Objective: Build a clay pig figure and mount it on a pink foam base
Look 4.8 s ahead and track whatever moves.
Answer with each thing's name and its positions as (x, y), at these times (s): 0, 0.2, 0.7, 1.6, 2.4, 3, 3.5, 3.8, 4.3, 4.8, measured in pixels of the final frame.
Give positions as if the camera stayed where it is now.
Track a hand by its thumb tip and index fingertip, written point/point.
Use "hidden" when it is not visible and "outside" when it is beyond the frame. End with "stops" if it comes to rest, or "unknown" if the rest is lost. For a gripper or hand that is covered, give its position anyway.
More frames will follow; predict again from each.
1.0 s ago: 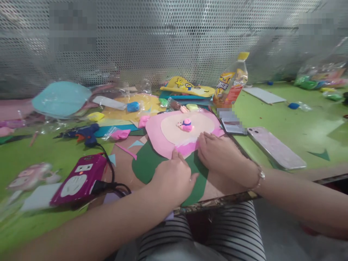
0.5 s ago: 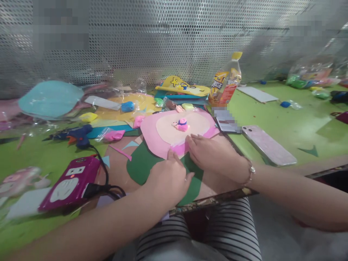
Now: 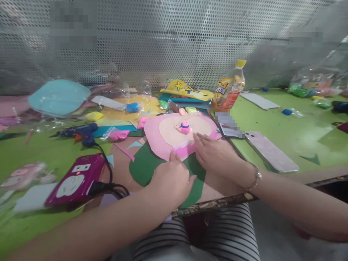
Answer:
pink foam base with clay pig figure: (181, 134) (180, 134) (181, 133) (170, 134) stops
left hand: (193, 176)/(178, 157) (193, 175)/(178, 158) (194, 179)/(179, 161) (194, 175)/(187, 155) (196, 174)/(185, 154) (185, 166)/(172, 162) stops
right hand: (197, 154)/(193, 144) (196, 155)/(191, 147) (206, 149)/(204, 150) (192, 161)/(189, 153) (200, 153)/(201, 151) (196, 145)/(188, 134) (189, 156)/(181, 147) (191, 154)/(184, 146) (195, 148)/(189, 140) (192, 151)/(187, 143)

